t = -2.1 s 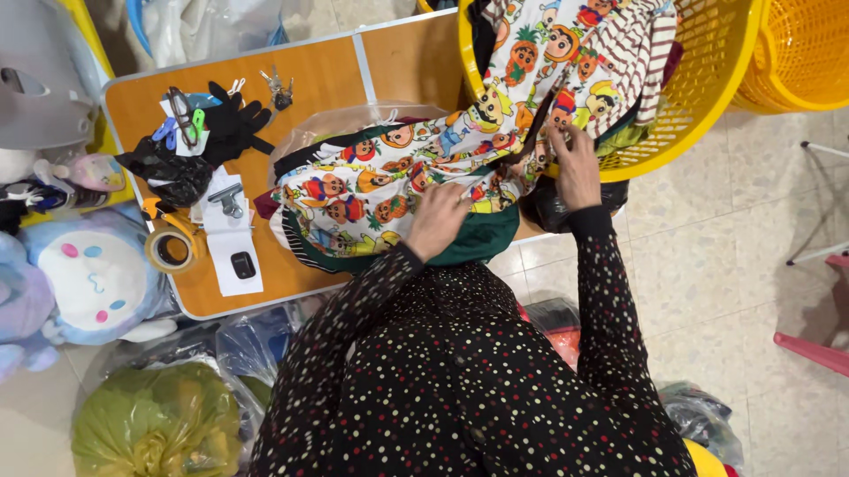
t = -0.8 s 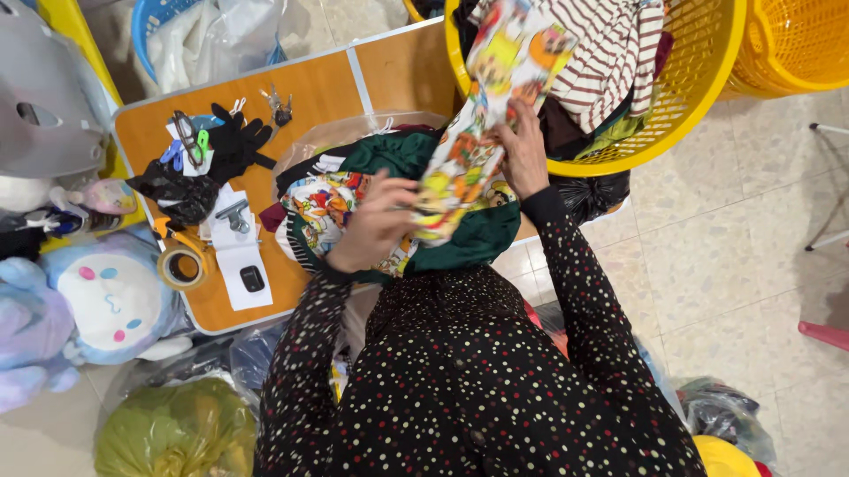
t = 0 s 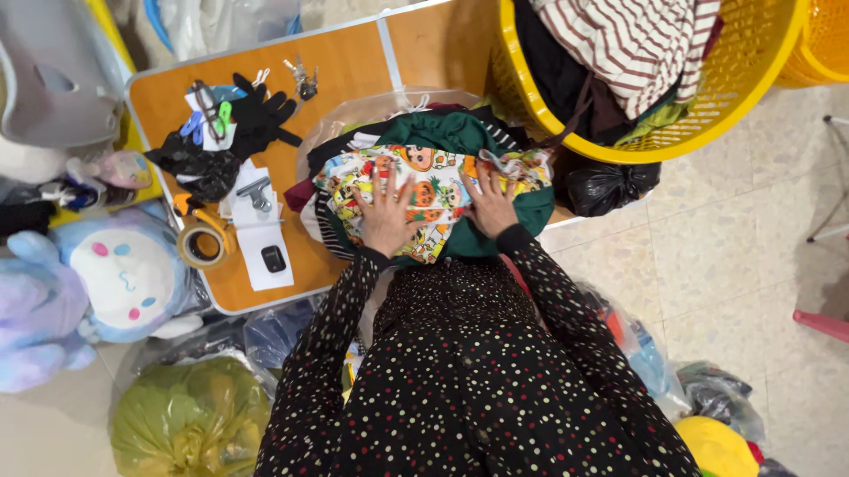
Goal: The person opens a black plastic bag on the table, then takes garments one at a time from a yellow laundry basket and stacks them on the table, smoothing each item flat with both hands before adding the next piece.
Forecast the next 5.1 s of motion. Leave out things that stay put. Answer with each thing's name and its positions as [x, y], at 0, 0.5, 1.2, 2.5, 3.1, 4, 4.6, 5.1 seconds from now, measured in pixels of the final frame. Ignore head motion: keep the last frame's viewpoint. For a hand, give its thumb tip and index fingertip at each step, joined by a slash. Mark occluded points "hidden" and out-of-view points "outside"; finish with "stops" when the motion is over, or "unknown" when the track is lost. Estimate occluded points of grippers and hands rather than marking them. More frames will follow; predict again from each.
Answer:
white cartoon-print garment: [422, 192] [408, 199] [366, 181] stops
white and brown striped top: [626, 46] [626, 46] [626, 46] outside [633, 3] [467, 209] [436, 176] [418, 203]
dark brown top with gold buckle: [600, 109] [610, 103] [607, 112] [627, 51] stops
left hand: [426, 217]/[409, 168] [380, 230]/[372, 177] [515, 193]/[522, 157] [464, 163]/[477, 153] [445, 176]/[450, 153] [365, 230]/[373, 208] [342, 209]/[348, 183] [297, 215]/[325, 198]
right hand: [455, 213]/[456, 163] [529, 160]/[517, 141] [622, 111]/[621, 96] [568, 98]/[560, 91] [557, 79]/[565, 56] [483, 180]/[474, 152] [506, 109]/[491, 77] [519, 174]/[515, 160]

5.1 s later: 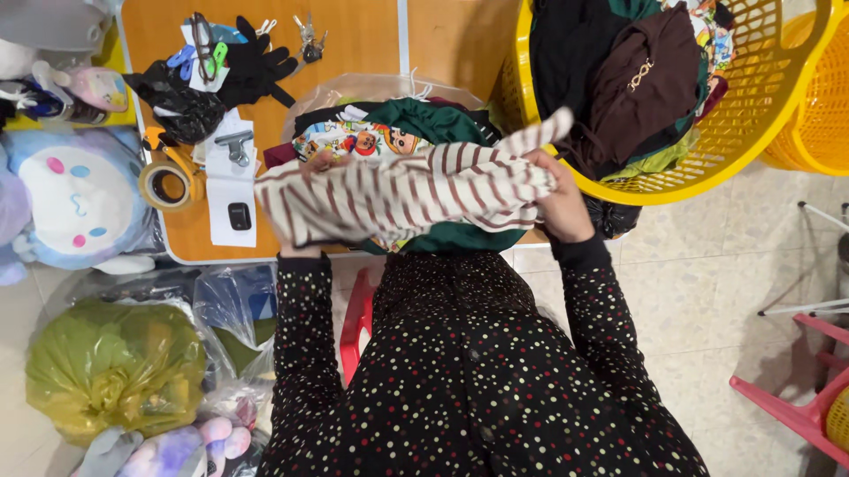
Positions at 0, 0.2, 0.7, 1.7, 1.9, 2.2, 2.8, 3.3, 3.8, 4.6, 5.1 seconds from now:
white and brown striped top: [411, 192] [405, 190] [423, 169] [518, 147] stops
dark brown top with gold buckle: [641, 90] [641, 90] [641, 90] [558, 129] [460, 192] [409, 189] [398, 158] [394, 157] [398, 129] stops
black top with white label: [568, 60] [568, 60] [568, 60] [568, 60] [568, 60] [568, 60] [568, 60] [610, 77] [655, 125] [475, 198] [438, 171]
left hand: [286, 179]/[318, 169] [298, 166]/[291, 165] [403, 185]/[388, 136] [411, 171]/[394, 145] [417, 179]/[420, 156] [373, 177]/[361, 166] [412, 194]/[394, 146] [386, 187]/[376, 134] [476, 191]/[482, 145] [389, 193]/[372, 173] [414, 207]/[397, 152]
right hand: [514, 189]/[513, 174] [495, 192]/[496, 155] [464, 171]/[456, 145] [588, 126]/[579, 110] [518, 168]/[500, 140] [483, 153]/[487, 129] [452, 198]/[446, 165] [576, 115]/[575, 108] [502, 208]/[509, 198] [514, 176]/[518, 175] [489, 187]/[492, 164]

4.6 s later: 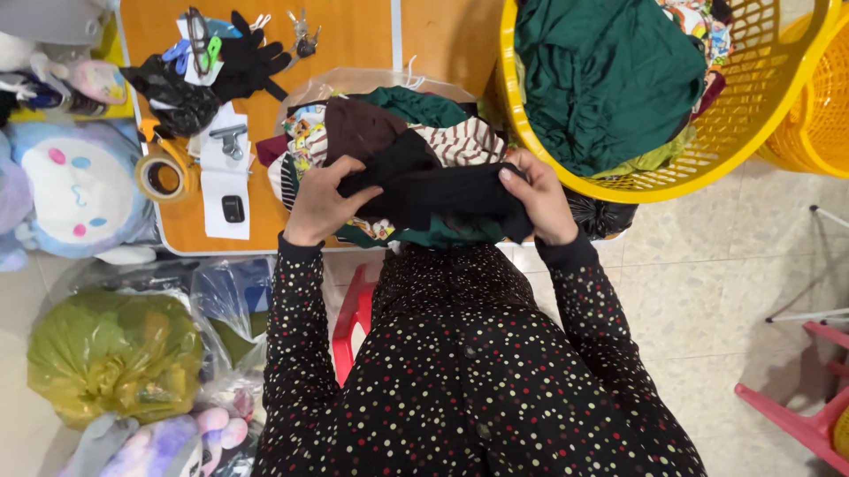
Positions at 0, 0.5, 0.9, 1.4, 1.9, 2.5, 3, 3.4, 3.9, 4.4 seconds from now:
black top with white label: [431, 189] [417, 166] [426, 169] [387, 152] [387, 152] hidden hidden hidden hidden hidden
dark green garment: [608, 80] [608, 80] [621, 68] [582, 103] [477, 161] [402, 166] [400, 162] [398, 163] [401, 159] [405, 146]
left hand: [378, 189]/[363, 169] [409, 203]/[393, 150] [407, 193]/[395, 159] [452, 167]/[459, 165] [342, 238]/[336, 206] [290, 152]/[274, 135] [400, 189]/[366, 129] [406, 191]/[371, 134] [405, 186]/[369, 128] [395, 160]/[354, 104]
right hand: [503, 174]/[508, 173] [482, 185]/[484, 162] [576, 123]/[587, 113] [485, 205]/[479, 188] [470, 205]/[475, 188] [474, 171]/[486, 149] [439, 207]/[444, 150] [440, 207]/[443, 153] [437, 201]/[441, 146] [431, 162]/[427, 101]

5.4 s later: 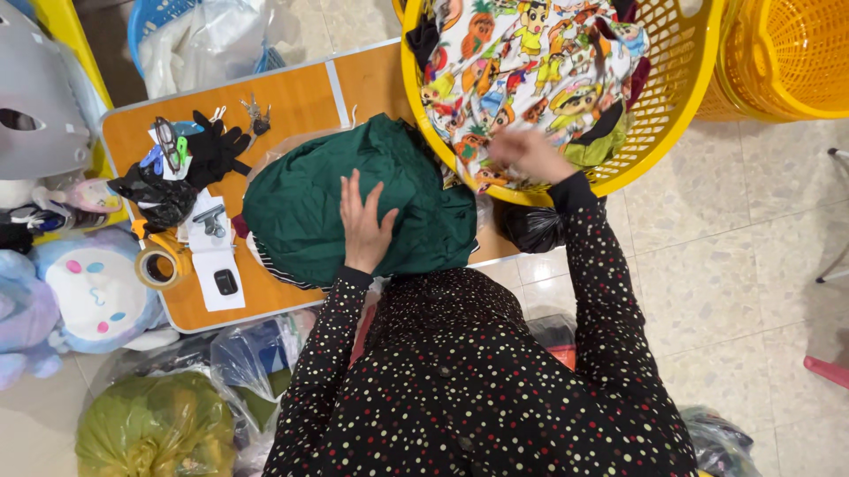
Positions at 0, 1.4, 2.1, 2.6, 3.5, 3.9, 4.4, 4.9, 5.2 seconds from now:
dark green garment: [352, 201] [390, 130] stops
white cartoon-print garment: [524, 80] [458, 129] [434, 160] [380, 215] [331, 214] [339, 209] [334, 207] [328, 201] [332, 199]
left hand: [394, 210]/[378, 183] [387, 213]/[388, 199] [410, 269]/[409, 225] [458, 286]/[467, 276] [328, 226]/[283, 218] [376, 235]/[366, 190] [383, 211]/[358, 180] stops
right hand: [496, 153]/[495, 145] [496, 148]/[491, 134] [467, 170]/[452, 156] [460, 181]/[466, 142] [472, 190]/[446, 159] [458, 215]/[440, 192] [434, 244]/[410, 235] [455, 238]/[455, 227] [451, 233]/[440, 202]

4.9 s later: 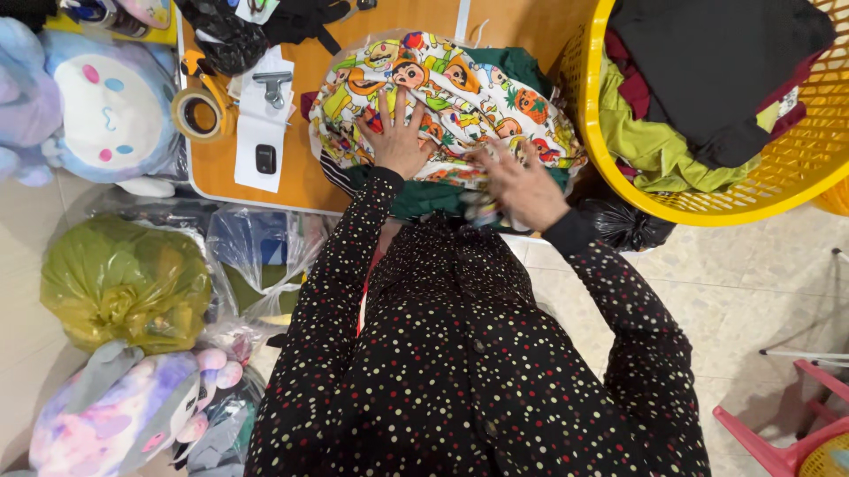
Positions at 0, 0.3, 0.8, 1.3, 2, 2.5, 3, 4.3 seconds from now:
white cartoon-print garment: [438, 117] [442, 115] [443, 125] [450, 131] [340, 128] stops
plain black garment: [716, 73] [716, 73] [716, 73] [698, 58] [584, 135] [489, 186] [485, 160] [458, 115]
left hand: [437, 142]/[422, 95] [433, 141]/[418, 96] [465, 165]/[457, 100] [443, 164]/[435, 103] [495, 155]/[499, 143] [402, 193]/[413, 160] [397, 89]/[401, 68] [482, 147]/[487, 130]
right hand: [494, 199]/[498, 188] [491, 192]/[495, 158] [496, 181]/[495, 146] [704, 84]/[744, 68] [539, 191]/[527, 170] [529, 194]/[527, 174] [576, 173]/[574, 162] [633, 91]/[662, 69]

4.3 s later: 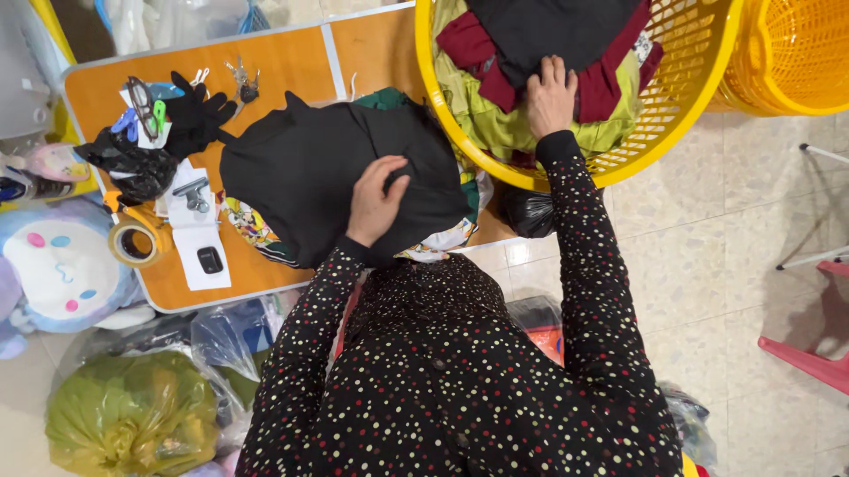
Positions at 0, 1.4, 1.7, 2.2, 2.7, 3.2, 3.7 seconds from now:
plain black garment: [338, 172] [245, 164] stops
plain black garment: [550, 33] [343, 187] [365, 176] [370, 176] [328, 164] stops
maroon printed long-sleeve shirt: [590, 86] [590, 86] [590, 86] [557, 35] [532, 42] [472, 115] [437, 134]
left hand: [403, 180]/[401, 164] [292, 183]/[285, 173] [355, 198]/[332, 170] [366, 208]/[351, 180] [386, 171]/[409, 170] [249, 271]/[263, 249] [355, 184]/[345, 171]
right hand: [516, 85]/[531, 59] [471, 161]/[458, 137] [452, 221]/[441, 190] [540, 87]/[547, 40] [427, 214]/[410, 198] [495, 128]/[506, 95] [489, 99]/[501, 96]

